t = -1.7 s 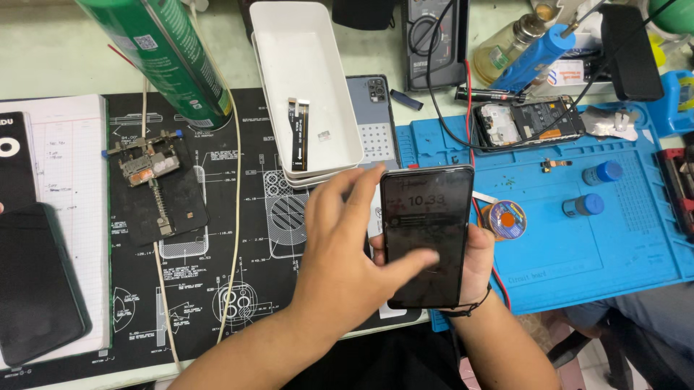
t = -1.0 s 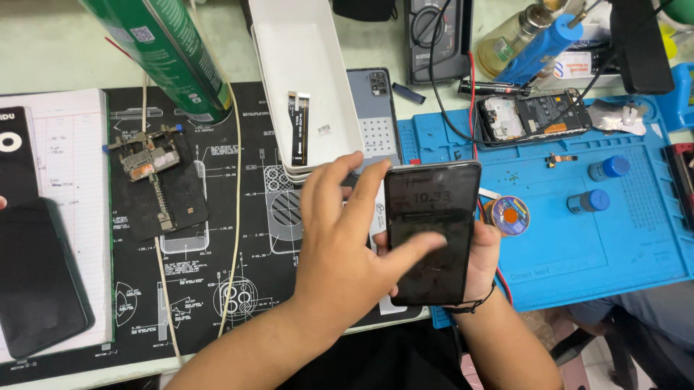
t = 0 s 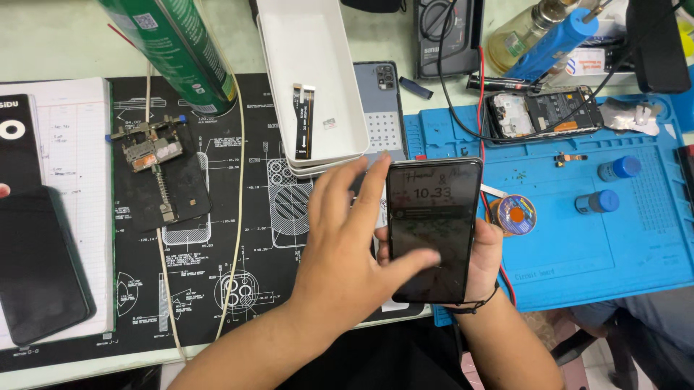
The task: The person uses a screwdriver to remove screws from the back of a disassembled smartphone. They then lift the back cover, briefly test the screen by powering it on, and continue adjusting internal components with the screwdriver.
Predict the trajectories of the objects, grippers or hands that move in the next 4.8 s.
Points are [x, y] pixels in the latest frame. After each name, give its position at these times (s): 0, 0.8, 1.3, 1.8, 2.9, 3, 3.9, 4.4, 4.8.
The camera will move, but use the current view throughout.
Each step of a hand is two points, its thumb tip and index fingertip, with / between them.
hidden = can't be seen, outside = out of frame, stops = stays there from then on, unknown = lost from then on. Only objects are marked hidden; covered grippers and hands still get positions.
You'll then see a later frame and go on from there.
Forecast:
smartphone with back cover removed: [433, 232] [422, 238] [414, 245] [418, 243] [416, 234] stops
left hand: [429, 258]/[382, 163] [387, 202]/[371, 173] [391, 184]/[360, 188] [380, 198]/[370, 183] [413, 256]/[361, 168] [388, 221]/[361, 171] [417, 255]/[365, 175] [338, 204]/[340, 181] [327, 220]/[335, 203]
right hand: [487, 215]/[401, 192] [479, 224]/[386, 211] [463, 223]/[376, 216] [472, 226]/[379, 220] [469, 219]/[390, 206] [469, 218]/[383, 215] [475, 214]/[396, 197] [468, 216]/[382, 214] [467, 217]/[381, 212]

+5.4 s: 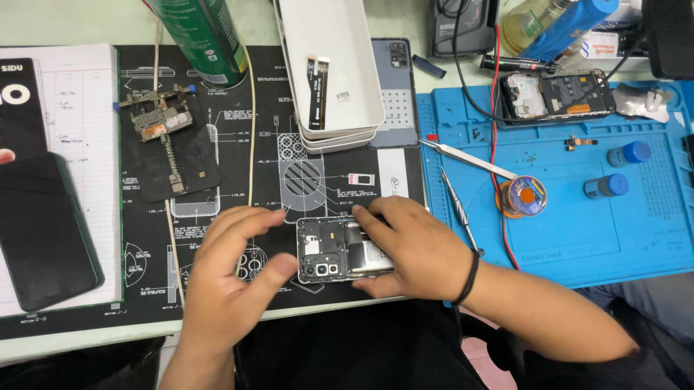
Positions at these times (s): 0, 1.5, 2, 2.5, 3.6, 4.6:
smartphone with back cover removed: [356, 248] [353, 232] stops
slim precision screwdriver: [457, 206] [488, 208] [355, 204] [338, 204] hidden hidden
left hand: [294, 258]/[276, 214] [363, 283]/[326, 226] [356, 275]/[317, 222] [352, 270]/[318, 223] stops
right hand: [363, 287]/[357, 211] [503, 236]/[507, 218] [372, 202]/[372, 191] [355, 203]/[356, 193] [346, 221]/[339, 207] [333, 212]/[344, 199]

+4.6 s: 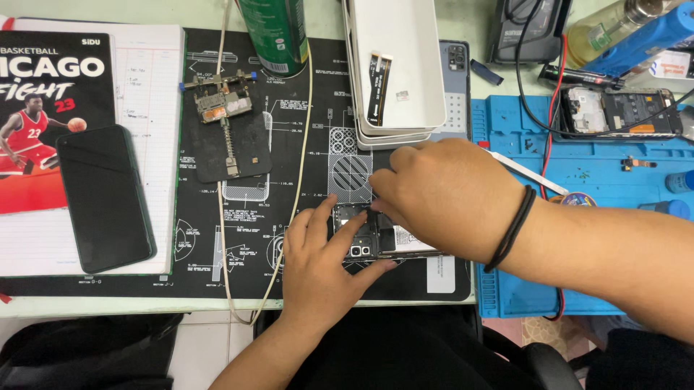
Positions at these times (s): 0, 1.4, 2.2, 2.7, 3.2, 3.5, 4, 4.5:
slim precision screwdriver: hidden [389, 195] [426, 203] [420, 201] [420, 200] [408, 196] hidden hidden
left hand: [391, 267]/[360, 219] [390, 263]/[358, 221] [389, 276]/[348, 199] [387, 272]/[348, 201] [386, 271]/[346, 200] [387, 271]/[344, 198] [385, 271]/[336, 195] [386, 271]/[328, 191]
right hand: [386, 208]/[397, 196] [394, 210]/[392, 184] [437, 201]/[433, 204] [433, 200]/[430, 202] [430, 194]/[428, 195] [412, 193]/[417, 188] [375, 206]/[391, 199] [377, 203]/[348, 184]

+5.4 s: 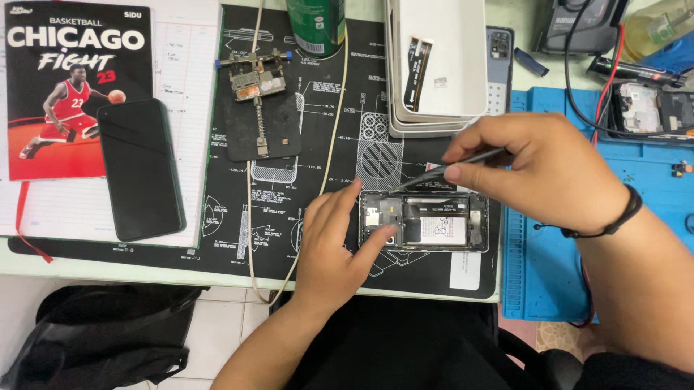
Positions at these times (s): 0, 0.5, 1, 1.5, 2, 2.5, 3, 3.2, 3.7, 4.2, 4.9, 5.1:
smartphone with back cover removed: [423, 221] [420, 221] [419, 223] [417, 220] [414, 224] [398, 230] [396, 234] [396, 233] [405, 231] [406, 229] [419, 220] [419, 220]
slim precision screwdriver: [447, 169] [425, 185] [428, 182] [406, 172] [382, 176] hidden hidden hidden hidden [366, 182] [435, 197] [434, 198]
left hand: [395, 234]/[356, 179] [404, 254]/[355, 181] [406, 258]/[354, 182] [403, 256]/[348, 175] [401, 257]/[341, 172] [400, 256]/[336, 172] [400, 256]/[339, 176] [400, 258]/[342, 176] [400, 255]/[339, 170] [399, 256]/[338, 170] [370, 224]/[366, 210] [368, 223]/[365, 213]
right hand: [451, 174]/[450, 157] [430, 172]/[442, 187] [431, 167]/[444, 184] [407, 178]/[425, 165] [383, 179]/[401, 166] [365, 181]/[385, 167] [384, 186]/[375, 176] [370, 196]/[359, 180] [379, 182]/[357, 163] [375, 185]/[357, 170] [446, 190]/[445, 191] [444, 192]/[442, 194]

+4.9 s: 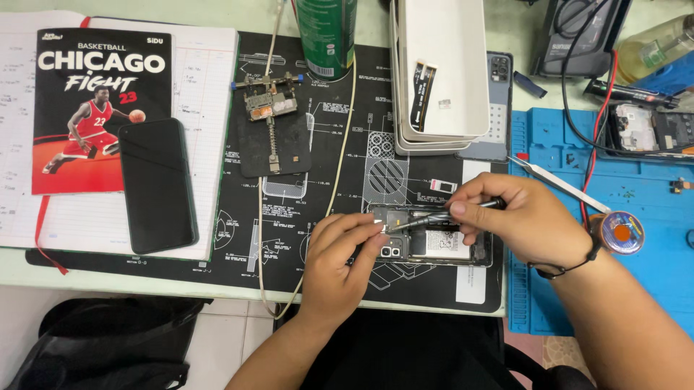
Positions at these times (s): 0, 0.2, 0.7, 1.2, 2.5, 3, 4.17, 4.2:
smartphone with back cover removed: [429, 235] [429, 235] [429, 235] [428, 233] [388, 233] [404, 241] [428, 237] [429, 238]
slim precision screwdriver: [445, 214] [444, 215] [439, 231] [462, 221] hidden hidden [456, 233] [457, 233]
left hand: [382, 239]/[378, 225] [380, 238]/[378, 227] [392, 251]/[385, 235] [410, 271]/[370, 201] [408, 270]/[356, 190] [409, 270]/[360, 191] [395, 251]/[391, 239] [395, 251]/[390, 239]
right hand: [455, 208]/[453, 209] [453, 210]/[451, 212] [449, 225]/[447, 227] [471, 226]/[475, 217] [425, 261]/[411, 245] [440, 253]/[411, 224] [475, 222]/[472, 232] [474, 222]/[471, 232]

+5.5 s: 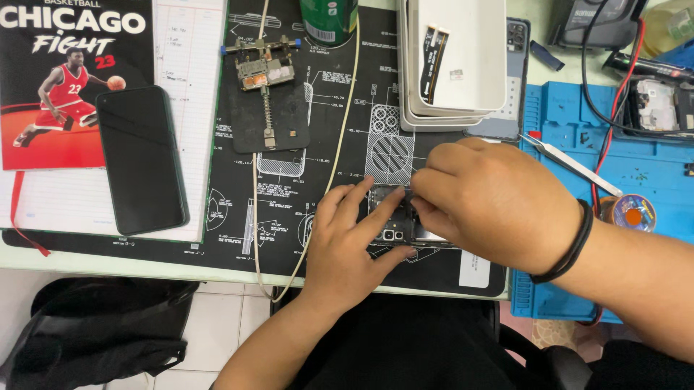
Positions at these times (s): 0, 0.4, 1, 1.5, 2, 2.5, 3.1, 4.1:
smartphone with back cover removed: [410, 224] [402, 231] [404, 228] [436, 218] [438, 218] [423, 220] [387, 229] [389, 228]
slim precision screwdriver: [409, 195] [427, 193] [453, 191] [474, 189] [450, 210] [426, 199] hidden hidden
left hand: [411, 253]/[393, 188] [411, 255]/[363, 170] [411, 252]/[364, 168] [398, 228]/[377, 192] [393, 229]/[391, 209] [412, 254]/[350, 165] [408, 254]/[350, 167] [411, 254]/[356, 173]
right hand: [419, 211]/[430, 197] [413, 222]/[400, 201] [425, 214]/[399, 189] [484, 188]/[481, 178] [463, 221]/[461, 207] [422, 206]/[427, 193] [396, 208]/[402, 201] [397, 222]/[392, 192]

